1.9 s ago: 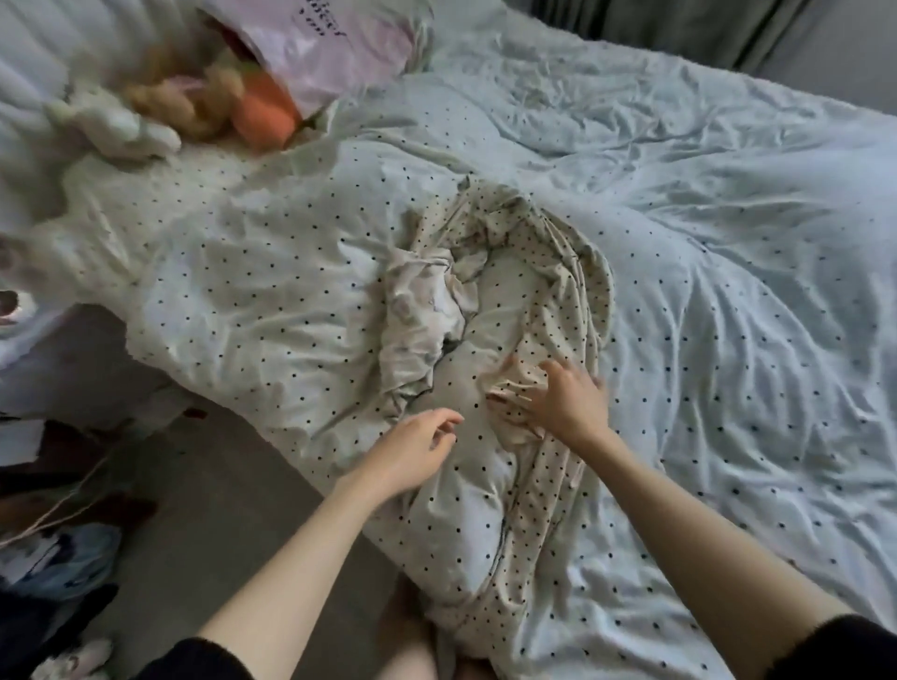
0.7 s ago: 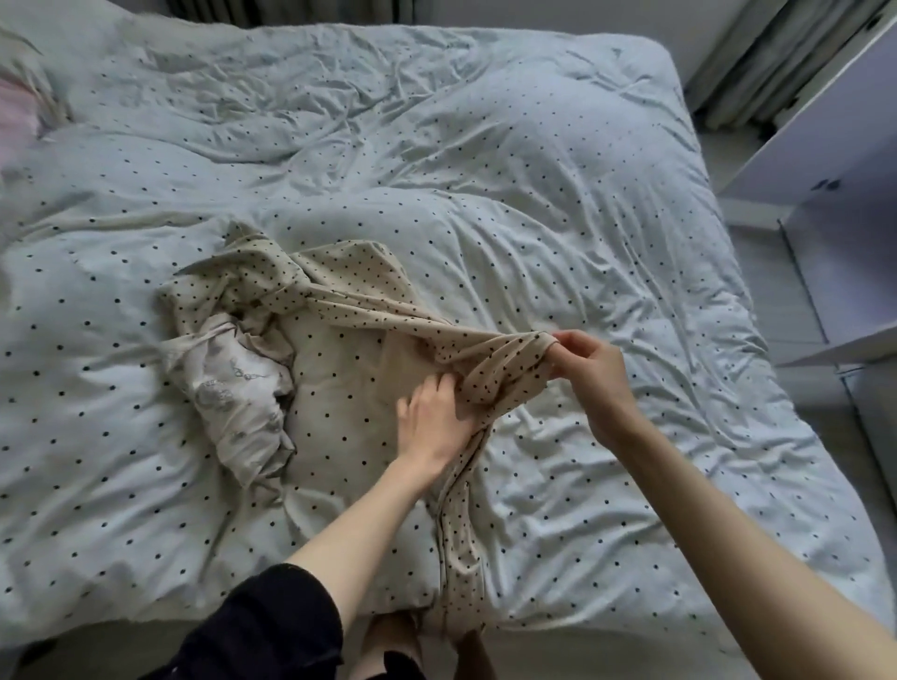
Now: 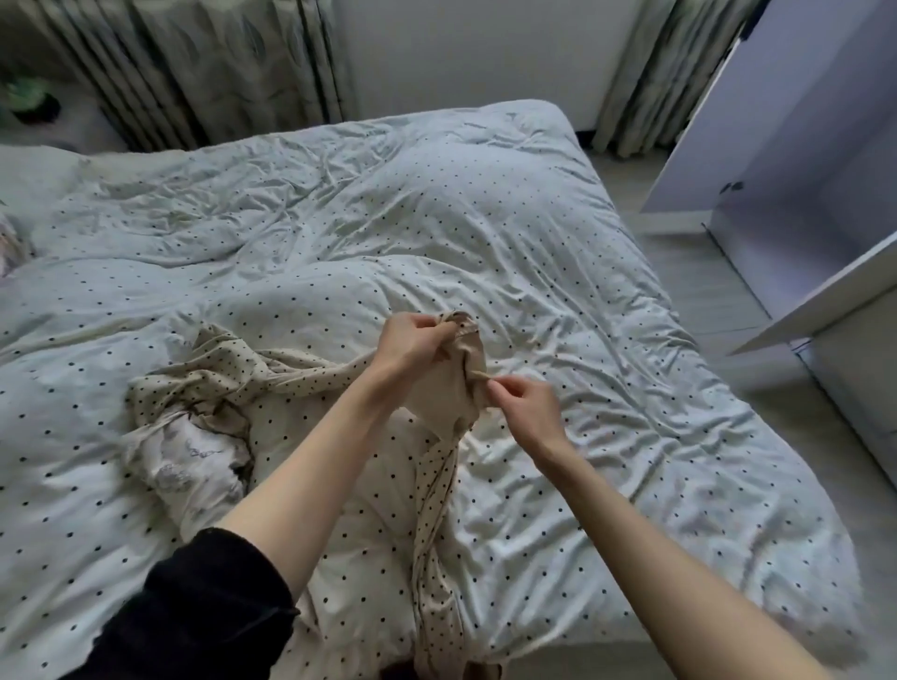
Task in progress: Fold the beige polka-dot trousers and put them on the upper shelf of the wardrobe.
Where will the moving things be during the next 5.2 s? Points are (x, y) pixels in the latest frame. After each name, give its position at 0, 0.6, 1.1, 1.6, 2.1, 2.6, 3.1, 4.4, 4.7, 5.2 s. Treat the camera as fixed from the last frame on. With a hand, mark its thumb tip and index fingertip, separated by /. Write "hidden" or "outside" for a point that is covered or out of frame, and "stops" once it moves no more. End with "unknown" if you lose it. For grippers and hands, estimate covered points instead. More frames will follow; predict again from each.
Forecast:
beige polka-dot trousers: (435, 404) (428, 369) (480, 395) (459, 371) (625, 409) outside outside (645, 348) (566, 371) (526, 402)
left hand: (452, 331)/(453, 343) (472, 389)/(405, 345) (478, 337)/(458, 323) (550, 333)/(539, 332) (634, 288)/(642, 297) outside unknown
right hand: (486, 383)/(475, 381) (474, 318)/(469, 323) (587, 246)/(578, 249) (688, 246)/(686, 250) (893, 298)/(876, 278) outside unknown

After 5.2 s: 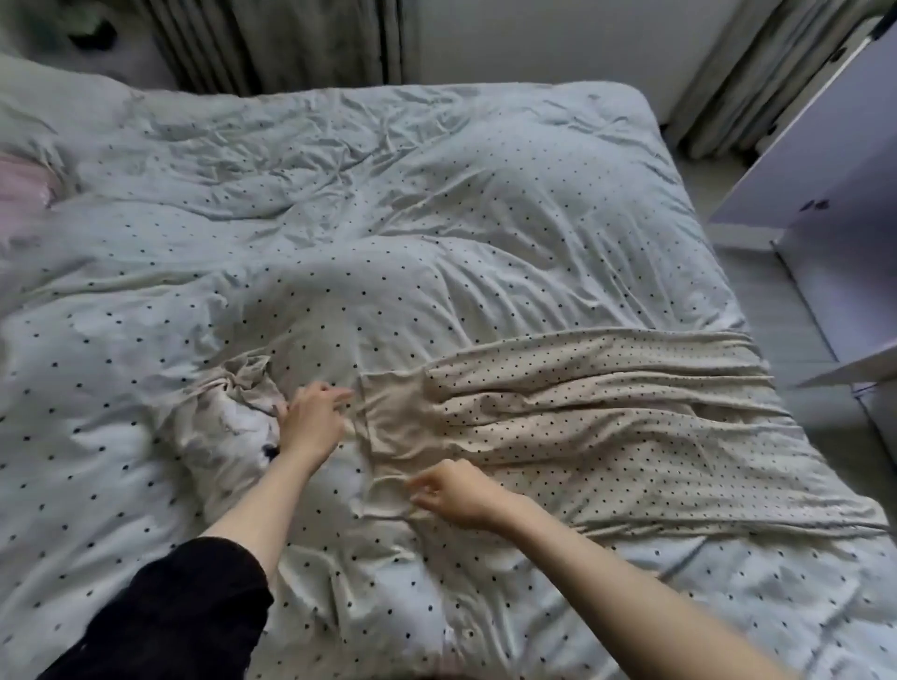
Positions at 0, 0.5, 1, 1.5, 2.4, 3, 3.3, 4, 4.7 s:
beige polka-dot trousers: (603, 432) (577, 434) (591, 388) (604, 408) (596, 428) (652, 437) (640, 426) (653, 368) (654, 371)
left hand: (337, 405)/(353, 391) (426, 345)/(430, 334) (448, 302)/(441, 305) (495, 431)/(495, 390) (662, 519)/(679, 483) (678, 573)/(696, 540) (660, 558)/(663, 529) (619, 310)/(612, 305) (559, 394)/(545, 360)
right hand: (408, 494)/(403, 486) (527, 329)/(519, 326) (556, 285)/(555, 290) (566, 433)/(567, 395) (797, 537)/(779, 492) (890, 547)/(856, 525) (878, 516)/(856, 507) (790, 335)/(775, 335) (671, 385)/(658, 361)

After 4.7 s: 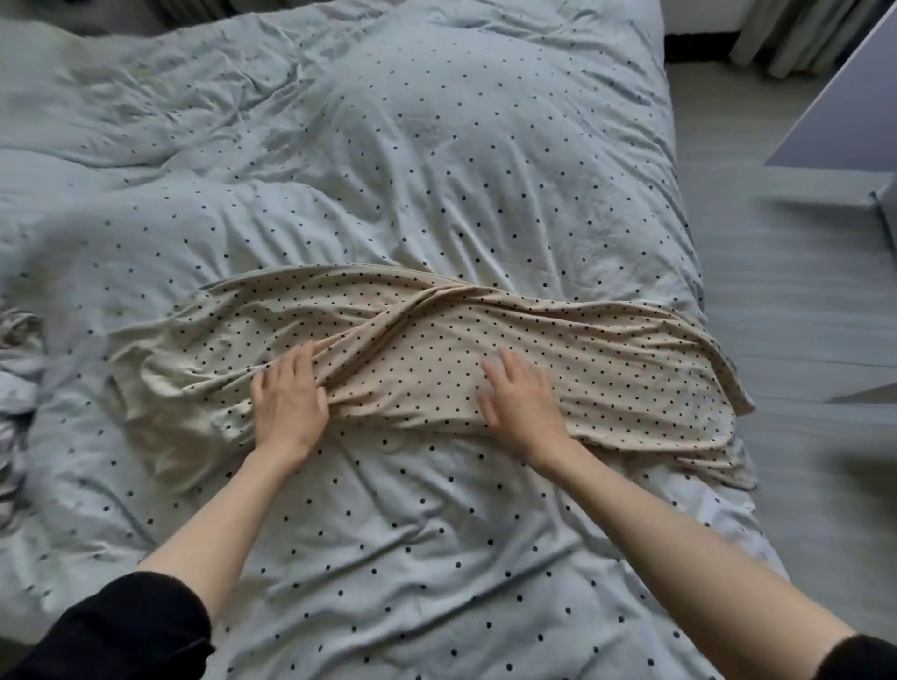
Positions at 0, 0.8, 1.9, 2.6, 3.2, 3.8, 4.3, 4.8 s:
beige polka-dot trousers: (428, 367) (336, 350) (297, 327) (269, 336) (265, 348) (259, 320) (252, 340) (161, 364)
left hand: (318, 385)/(309, 339) (147, 382)/(176, 358) (97, 322)/(98, 320) (89, 333)/(109, 328) (89, 337)/(93, 336) (70, 328)/(89, 337) (103, 329)/(92, 347) outside
right hand: (481, 388)/(482, 352) (307, 374)/(315, 366) (162, 296)/(187, 282) (134, 377)/(149, 381) (161, 377)/(149, 375) (127, 306)/(141, 314) (166, 357)/(182, 316) outside/(2, 308)

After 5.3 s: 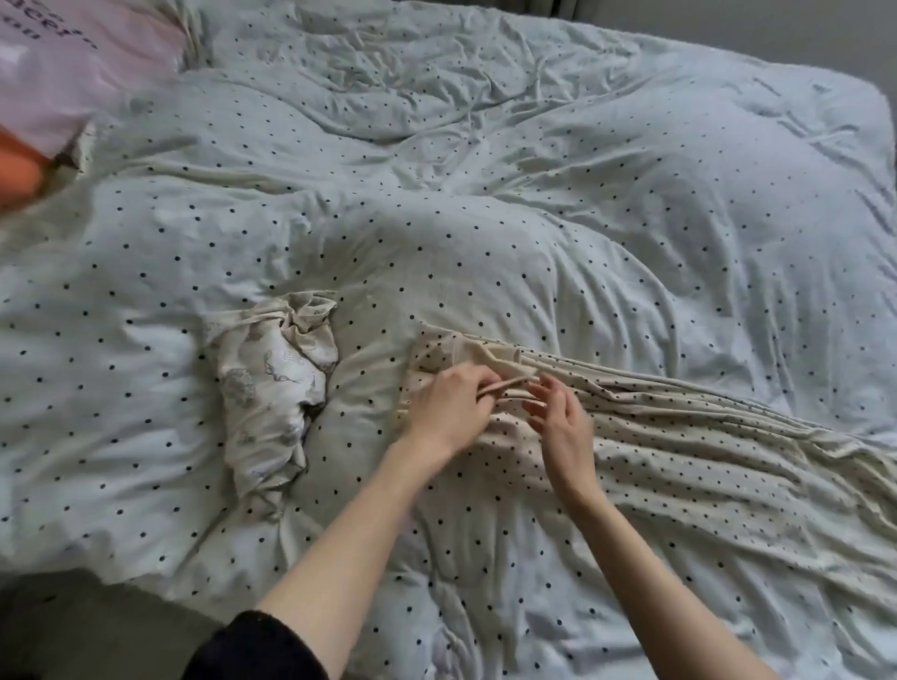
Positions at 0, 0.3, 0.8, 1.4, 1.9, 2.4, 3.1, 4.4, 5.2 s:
beige polka-dot trousers: (652, 442) (668, 452) (682, 457) (773, 489) (831, 500) (829, 506) (717, 475) (738, 481) (713, 476)
left hand: (501, 384)/(499, 367) (419, 385)/(410, 352) (460, 385)/(439, 361) (535, 435)/(523, 397) (658, 457)/(664, 417) (641, 457)/(607, 425) (556, 418)/(545, 389) (636, 465)/(618, 435) (617, 462)/(582, 435)
right hand: (549, 385)/(528, 371) (488, 432)/(484, 395) (509, 412)/(492, 395) (603, 456)/(592, 425) (699, 458)/(681, 445) (723, 501)/(720, 469) (584, 488)/(590, 414) (663, 492)/(659, 449) (679, 508)/(675, 471)

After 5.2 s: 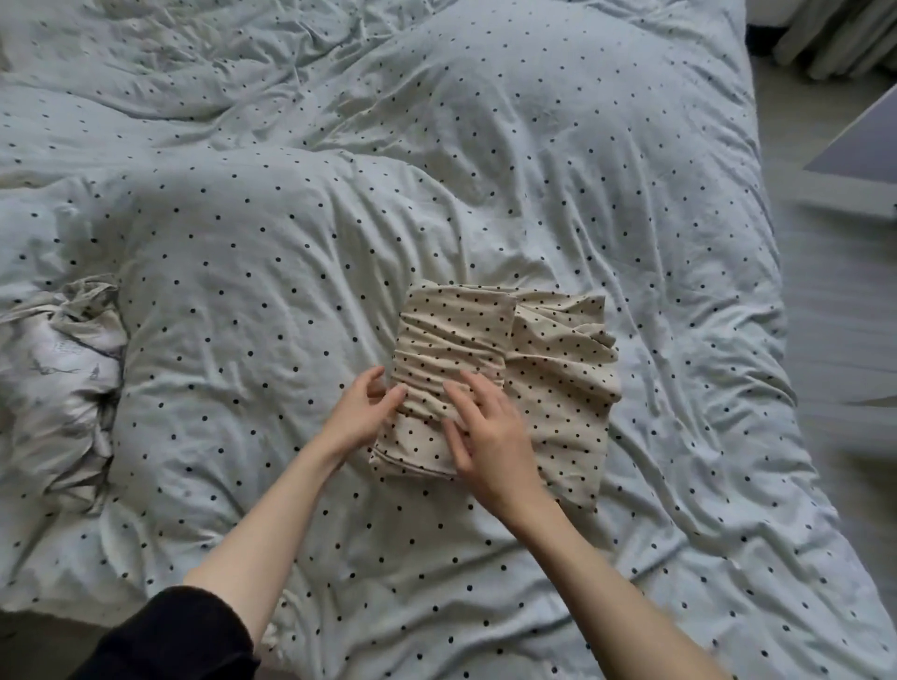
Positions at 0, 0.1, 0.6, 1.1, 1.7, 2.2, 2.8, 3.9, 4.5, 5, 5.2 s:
beige polka-dot trousers: (502, 381) (500, 384) (545, 386) (553, 394) (569, 388) (578, 387) (562, 385) (520, 373) (530, 366) (747, 450) outside
left hand: (405, 386)/(385, 368) (425, 393)/(409, 378) (568, 414)/(563, 388) (502, 453)/(515, 397) (517, 388)/(551, 384) (556, 356)/(572, 351) (521, 418)/(539, 343) (470, 354)/(516, 331) (508, 347)/(519, 346) (715, 443)/(729, 427) outside
right hand: (448, 418)/(449, 383) (448, 419)/(451, 379) (611, 384)/(579, 381) (550, 434)/(568, 384) (501, 426)/(594, 404) (520, 439)/(621, 406) (578, 430)/(609, 368) (451, 425)/(543, 372) (510, 396)/(550, 357) (788, 513)/(770, 455) outside

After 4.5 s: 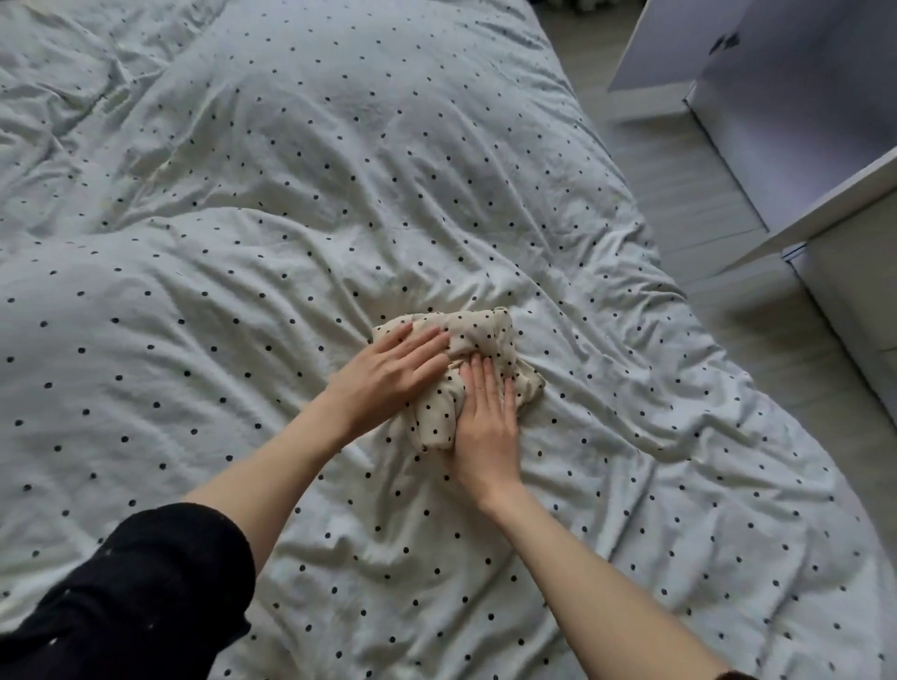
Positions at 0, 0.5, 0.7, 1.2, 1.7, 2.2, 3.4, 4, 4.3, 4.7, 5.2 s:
beige polka-dot trousers: (455, 372) (692, 384) outside outside outside outside outside hidden outside outside outside
left hand: (426, 364)/(437, 356) (655, 389)/(660, 367) outside outside outside outside outside unknown
right hand: (449, 408)/(471, 354) (739, 425)/(701, 375) outside outside outside outside outside unknown

